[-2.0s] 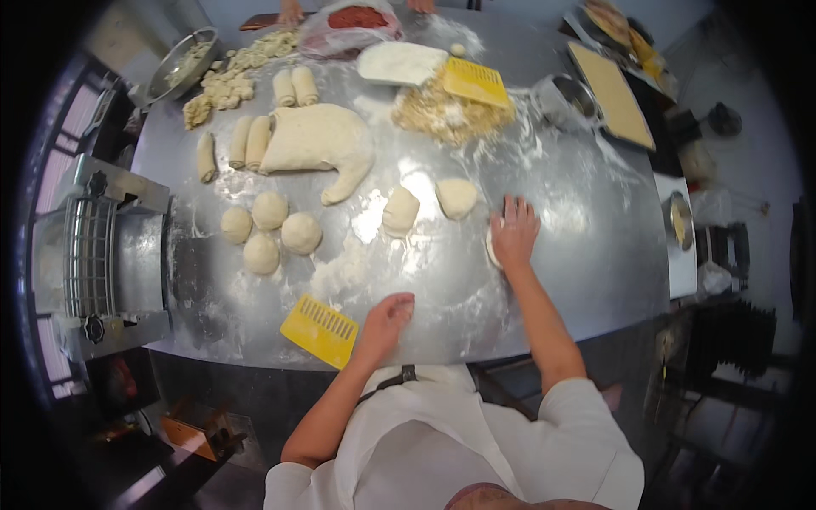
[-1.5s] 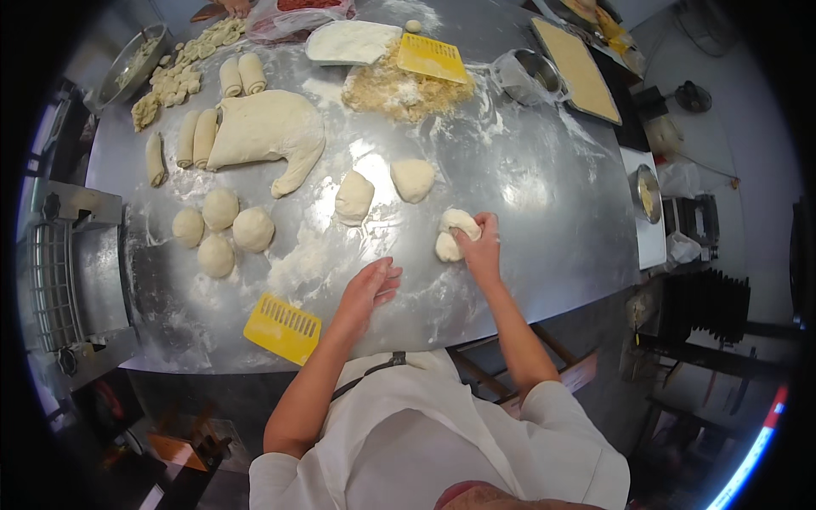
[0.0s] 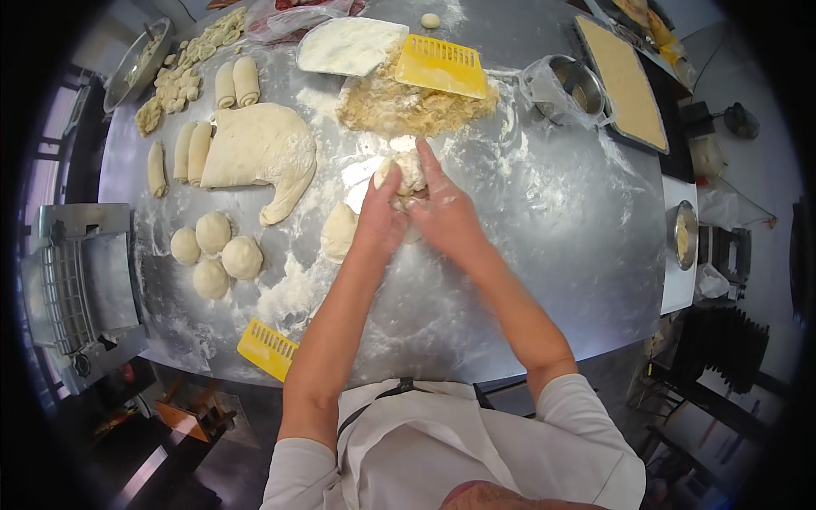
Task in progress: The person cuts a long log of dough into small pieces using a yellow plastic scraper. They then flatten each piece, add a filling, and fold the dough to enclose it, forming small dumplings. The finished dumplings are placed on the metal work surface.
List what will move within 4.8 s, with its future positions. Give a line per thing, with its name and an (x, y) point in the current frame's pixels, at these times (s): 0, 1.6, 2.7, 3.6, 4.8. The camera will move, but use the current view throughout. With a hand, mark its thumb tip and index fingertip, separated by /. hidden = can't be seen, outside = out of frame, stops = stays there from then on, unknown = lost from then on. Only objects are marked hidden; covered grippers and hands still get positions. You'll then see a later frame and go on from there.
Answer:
small dough piece: (403, 176) (373, 249) (337, 291) (324, 313) (293, 358)
left hand: (392, 165)/(402, 158) (368, 242)/(373, 219) (349, 295)/(341, 270) (316, 304)/(321, 288) (271, 340)/(286, 324)
right hand: (417, 199)/(418, 146) (377, 288)/(369, 212) (334, 335)/(310, 281) (337, 356)/(294, 309) (278, 399)/(239, 337)

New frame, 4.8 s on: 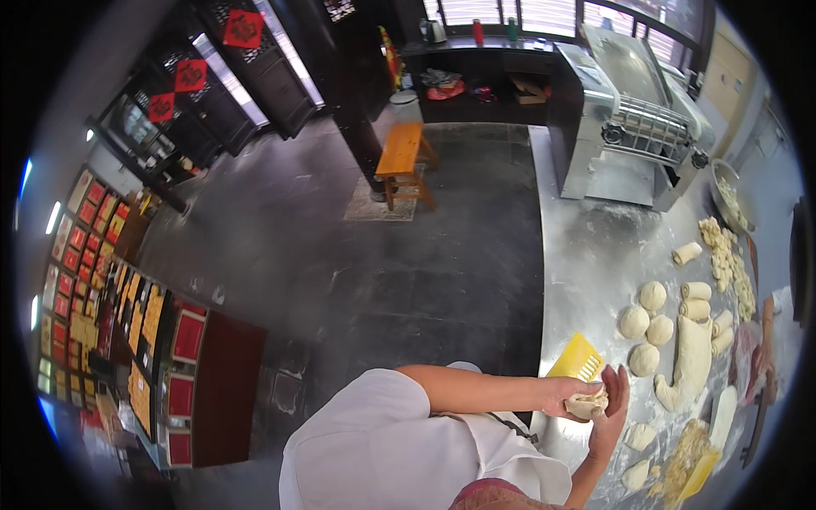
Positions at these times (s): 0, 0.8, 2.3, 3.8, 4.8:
small dough piece: (587, 404) (607, 432) (608, 413) (645, 400) (645, 400)
small dough piece: (640, 436) (640, 436) (640, 436) (577, 484) (593, 463)
left hand: (600, 385)/(603, 396) (625, 408)/(620, 421) (622, 390)/(621, 405) (570, 408)/(567, 414) (606, 438)/(599, 459)
right hand: (588, 406)/(623, 369) (608, 427)/(624, 413) (620, 416)/(633, 413) (591, 488)/(599, 505) (605, 472)/(622, 472)

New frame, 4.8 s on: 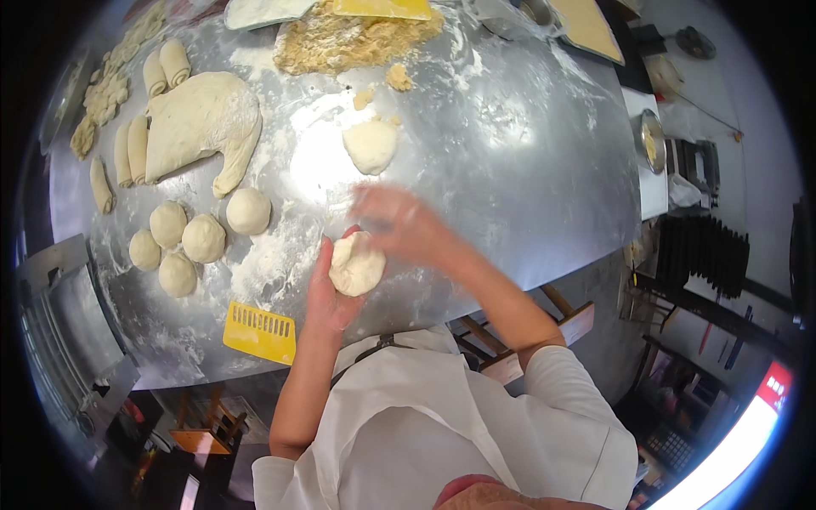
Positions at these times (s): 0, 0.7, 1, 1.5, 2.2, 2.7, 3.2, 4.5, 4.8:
small dough piece: (357, 263) (351, 219) (363, 212) (364, 142) (357, 210) (362, 216) (320, 186) (293, 240) (300, 233)
lump of tan filling: hidden hidden hidden (361, 118) (358, 210) (363, 214) (318, 181) (295, 230) (300, 225)
left hand: (321, 242)/(354, 230) (330, 210)/(342, 197) (338, 200)/(353, 187) (334, 113)/(354, 110) (334, 204)/(343, 188) (344, 210)/(349, 194) (281, 185)/(300, 161) (277, 235)/(278, 197) (276, 233)/(289, 206)
right hand: (369, 227)/(367, 190) (369, 75)/(377, 42) (366, 74)/(369, 51) (380, 132)/(370, 95) (375, 125)/(364, 122) (337, 74)/(333, 54) (364, 76)/(355, 62) (377, 125)/(383, 96) (344, 200)/(340, 131)

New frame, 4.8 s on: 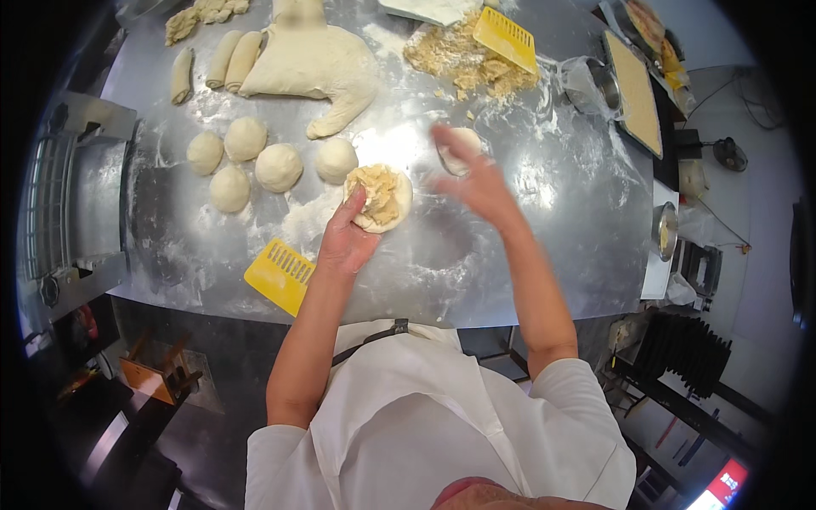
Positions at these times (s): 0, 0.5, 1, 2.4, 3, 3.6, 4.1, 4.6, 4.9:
small dough piece: (379, 198) (400, 194) (386, 222) (361, 229) (371, 217) (339, 247) (345, 259) (375, 139) (390, 134)
small dough piece: (459, 149) (459, 149) (459, 149) (459, 149) (459, 149) (459, 149) (459, 149) (455, 148) (463, 133)
lump of tan filling: (377, 193) (402, 188) (383, 216) (363, 228) hidden hidden hidden hidden hidden
left hand: (357, 188)/(370, 174) (393, 194)/(395, 174) (365, 196)/(389, 193) (354, 217)/(369, 206) (340, 201)/(370, 184) (301, 240)/(339, 223) (307, 233)/(346, 224) (386, 155)/(376, 124) (385, 173)/(386, 146)
right hand: (430, 184)/(444, 128) (399, 219)/(391, 158) (392, 250)/(390, 169) (353, 261)/(338, 206) (364, 222)/(356, 166) (326, 248)/(325, 201) (322, 255)/(327, 228) (448, 166)/(477, 136) (456, 134)/(464, 120)

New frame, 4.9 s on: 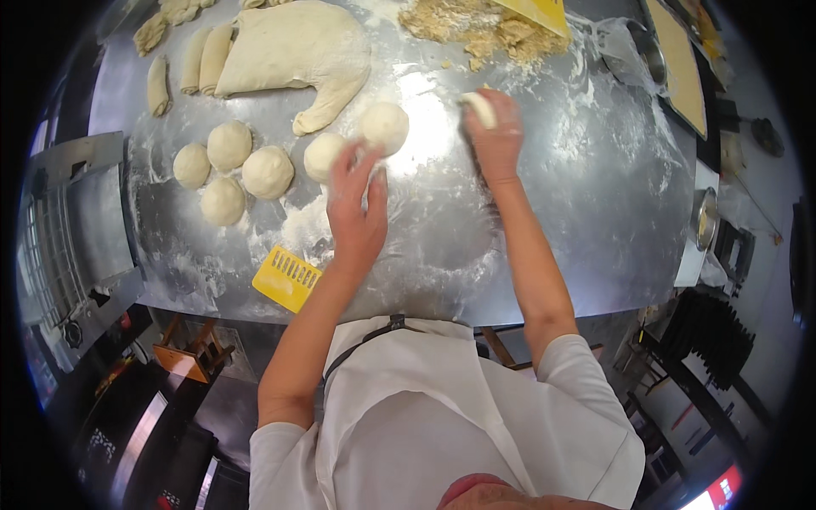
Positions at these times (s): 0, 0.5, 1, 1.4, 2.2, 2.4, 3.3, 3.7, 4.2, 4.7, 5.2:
small dough piece: (479, 110) (347, 260) (325, 281) (321, 281) (462, 211) (462, 212) (421, 242) (445, 239) (450, 159) (455, 135) (444, 175)
lump of tan filling: hidden hidden hidden hidden hidden hidden hidden hidden (513, 62) (464, 129) (443, 169)
left hand: (382, 175)/(380, 142) (319, 234)/(347, 224) (303, 261)/(323, 251) (300, 261)/(318, 249) (377, 285)/(400, 277) (351, 275)/(367, 270) (398, 203)/(428, 203) (431, 213)/(448, 208) (437, 132)/(445, 127) (453, 116)/(460, 113) (427, 162)/(435, 151)
right hand: (470, 112)/(479, 94) (351, 132)/(345, 101) (371, 4)/(368, 4) (313, 47)/(326, 30) (451, 214)/(478, 186) (467, 183)/(505, 158) (439, 193)/(449, 162) (500, 25)/(551, 38) (503, 62)/(512, 60) (485, 148)/(489, 113) (482, 85)/(492, 70)

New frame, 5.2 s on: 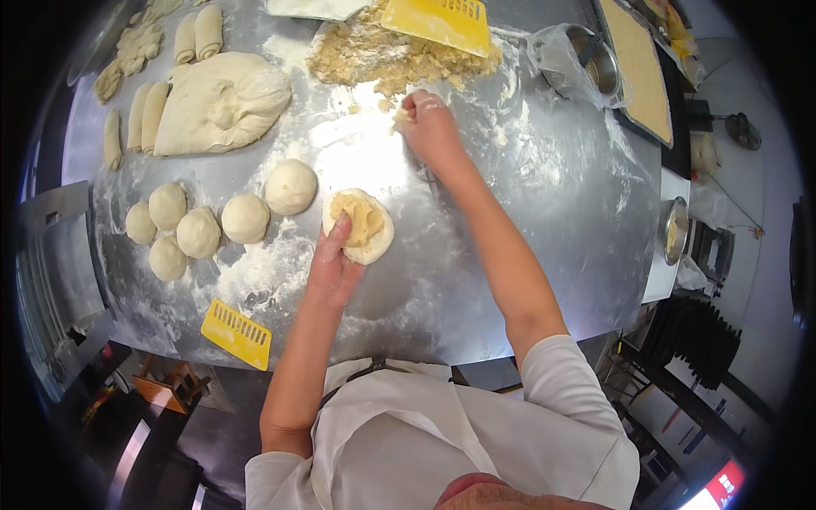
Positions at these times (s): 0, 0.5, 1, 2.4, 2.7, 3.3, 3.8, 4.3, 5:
small dough piece: (358, 226) (366, 250) (348, 223) (331, 298) (327, 302) (322, 300) (319, 325) (308, 335) (340, 319)
lump of tan filling: (357, 219) (367, 245) (346, 216) (332, 292) (329, 298) (318, 300) (317, 328) (306, 340) (337, 323)
left hand: (337, 215)/(351, 200) (355, 243)/(358, 223) (310, 214)/(338, 196) (316, 286)/(338, 265) (331, 296)/(348, 275) (293, 292)/(318, 267) (273, 315)/(308, 290) (262, 321)/(296, 300) (298, 295)/(335, 285)
right hand: (403, 122)/(414, 103) (371, 119)/(393, 78) (389, 135)/(391, 123) (329, 341)/(336, 259) (325, 328)/(319, 280) (399, 279)/(413, 251) (381, 189)/(376, 176) (373, 179)/(364, 172) (405, 131)/(419, 124)

